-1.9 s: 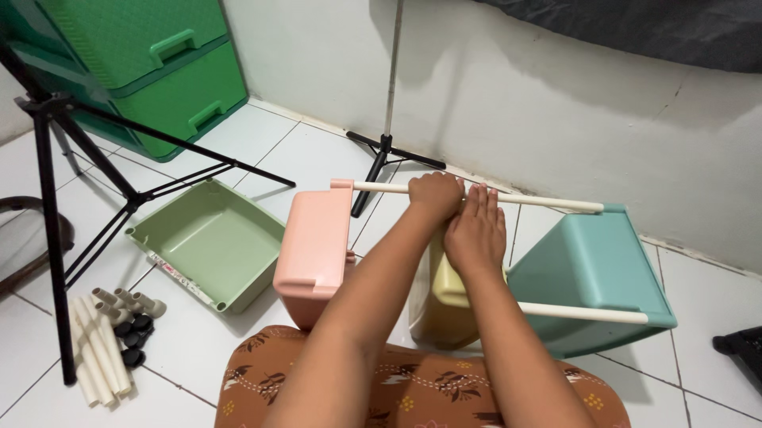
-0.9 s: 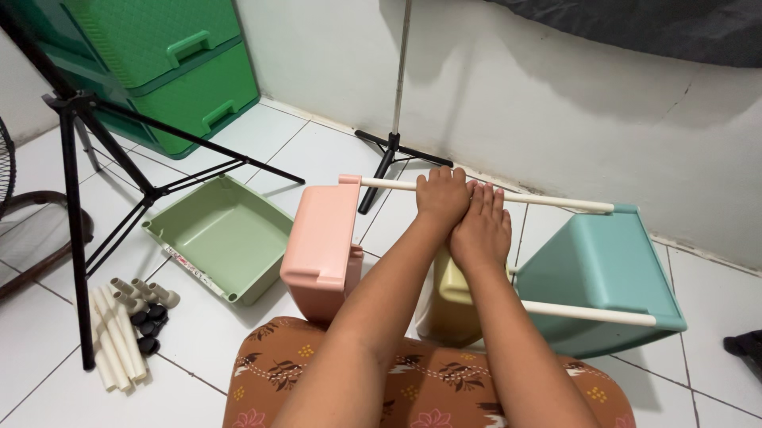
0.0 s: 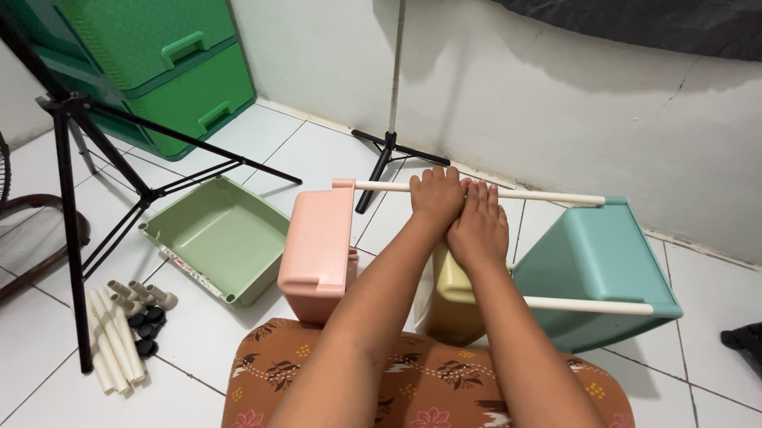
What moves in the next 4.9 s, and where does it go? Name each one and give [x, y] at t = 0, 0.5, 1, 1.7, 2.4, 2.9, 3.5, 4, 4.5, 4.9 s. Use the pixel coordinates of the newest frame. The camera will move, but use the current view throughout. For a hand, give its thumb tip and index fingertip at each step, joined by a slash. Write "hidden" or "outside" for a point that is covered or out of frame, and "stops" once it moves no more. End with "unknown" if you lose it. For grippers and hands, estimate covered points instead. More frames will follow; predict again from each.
white plastic rod: [404, 187] [405, 189] [403, 184] [411, 187] [410, 187] [407, 187] [403, 188] [420, 182] stops
rack of yellow and teal trays joined by rods: [454, 288] [455, 282] [456, 270] [458, 274] [460, 264] [471, 263] [474, 260] [470, 251] stops
left hand: [466, 182]/[450, 180] [458, 177]/[448, 193] [458, 178]/[447, 184] [474, 185]/[452, 183] [472, 187]/[448, 186] [454, 180]/[447, 189] [455, 176]/[444, 191] [371, 161]/[367, 158] [358, 169]/[354, 176] [351, 169]/[350, 182]
right hand: [459, 208]/[476, 182] [459, 209]/[477, 183] [461, 207]/[478, 182] [467, 208]/[486, 184] [468, 202]/[481, 186] [467, 194]/[464, 190] [461, 196]/[466, 193] [431, 193]/[438, 175] [381, 188]/[387, 181] [379, 189]/[383, 181]

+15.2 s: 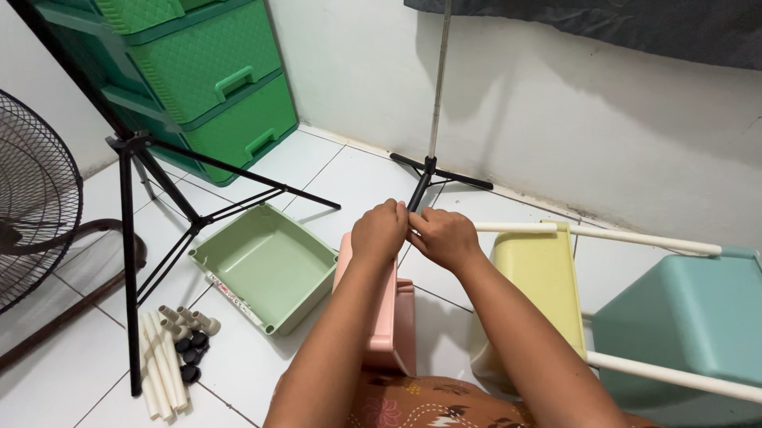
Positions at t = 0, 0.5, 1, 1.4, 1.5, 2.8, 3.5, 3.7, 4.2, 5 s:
pink plastic tray: [381, 303] [383, 305] [383, 304] [383, 305] [383, 305] [337, 231] [246, 246] [239, 256] [233, 261] [233, 261]
white plastic rod: [485, 226] [480, 224] [484, 222] [484, 221] [481, 220] [316, 194] [269, 250] [265, 259] [231, 276] [171, 359]
left hand: [400, 203]/[396, 218] [397, 205]/[393, 219] [401, 207]/[396, 220] [401, 202]/[395, 217] [400, 204]/[395, 217] [256, 228]/[252, 229] [236, 320]/[235, 315] [244, 308]/[241, 312] [222, 316]/[234, 304] [187, 401]/[177, 393]
right hand: [404, 229]/[416, 225] [401, 234]/[413, 230] [406, 232]/[422, 226] [412, 236]/[425, 228] [414, 239]/[423, 230] [309, 250]/[292, 245] [266, 302]/[254, 296] [259, 311]/[250, 304] [237, 345]/[222, 314] [230, 351]/[223, 319]

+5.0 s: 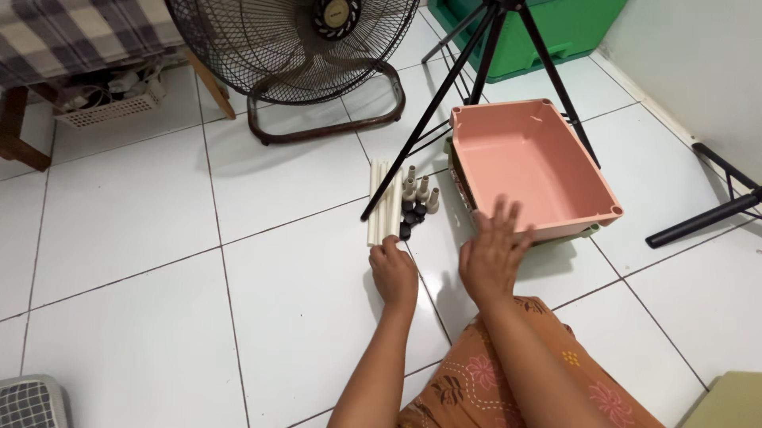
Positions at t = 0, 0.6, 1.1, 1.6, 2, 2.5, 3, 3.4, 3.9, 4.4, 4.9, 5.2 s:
pink plastic tray: [527, 169] [533, 171] [530, 174] [529, 175] [529, 185] [524, 188] stops
rack of yellow and teal trays joined by rods: [732, 404] [732, 404] [732, 404] [732, 404] [732, 404] [732, 404] [732, 404] [732, 404] outside [711, 316] [694, 302] [677, 279]
left hand: [399, 251]/[395, 239] [410, 242]/[404, 228] [487, 213]/[462, 203] [498, 226]/[484, 230] [495, 228]/[491, 240] [487, 228]/[477, 236] [529, 237]/[524, 221] outside outside outside outside outside
right hand: [467, 241]/[482, 212] [497, 239]/[509, 228] [505, 260]/[508, 239] [504, 248]/[508, 245] [503, 248]/[511, 238] [504, 256]/[510, 241] [593, 287]/[587, 265] outside outside outside outside outside

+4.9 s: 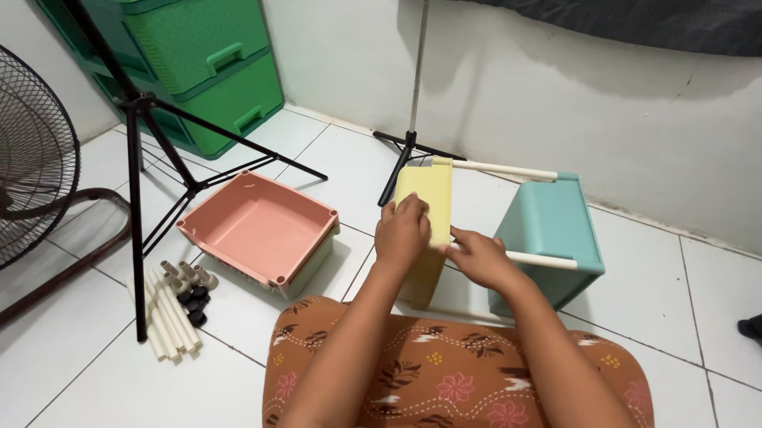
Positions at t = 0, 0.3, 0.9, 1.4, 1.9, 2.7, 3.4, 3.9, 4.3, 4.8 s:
rack of yellow and teal trays joined by rods: [423, 224] [406, 215] [405, 213] [402, 213] stops
left hand: [424, 218]/[422, 203] [419, 206]/[416, 193] [423, 198]/[426, 184] [420, 200]/[423, 186] [420, 202]/[422, 187] [420, 202]/[421, 186] [421, 202]/[421, 186] [419, 201]/[420, 185] [422, 200]/[423, 186] [509, 245]/[492, 233]
right hand: [443, 251]/[447, 233] [431, 237]/[431, 210] [432, 234]/[432, 227] [430, 235]/[429, 219] [428, 240]/[433, 221] [428, 238]/[431, 223] [430, 238]/[436, 220] [456, 220]/[460, 218] [482, 212]/[485, 213] [525, 212]/[525, 203]

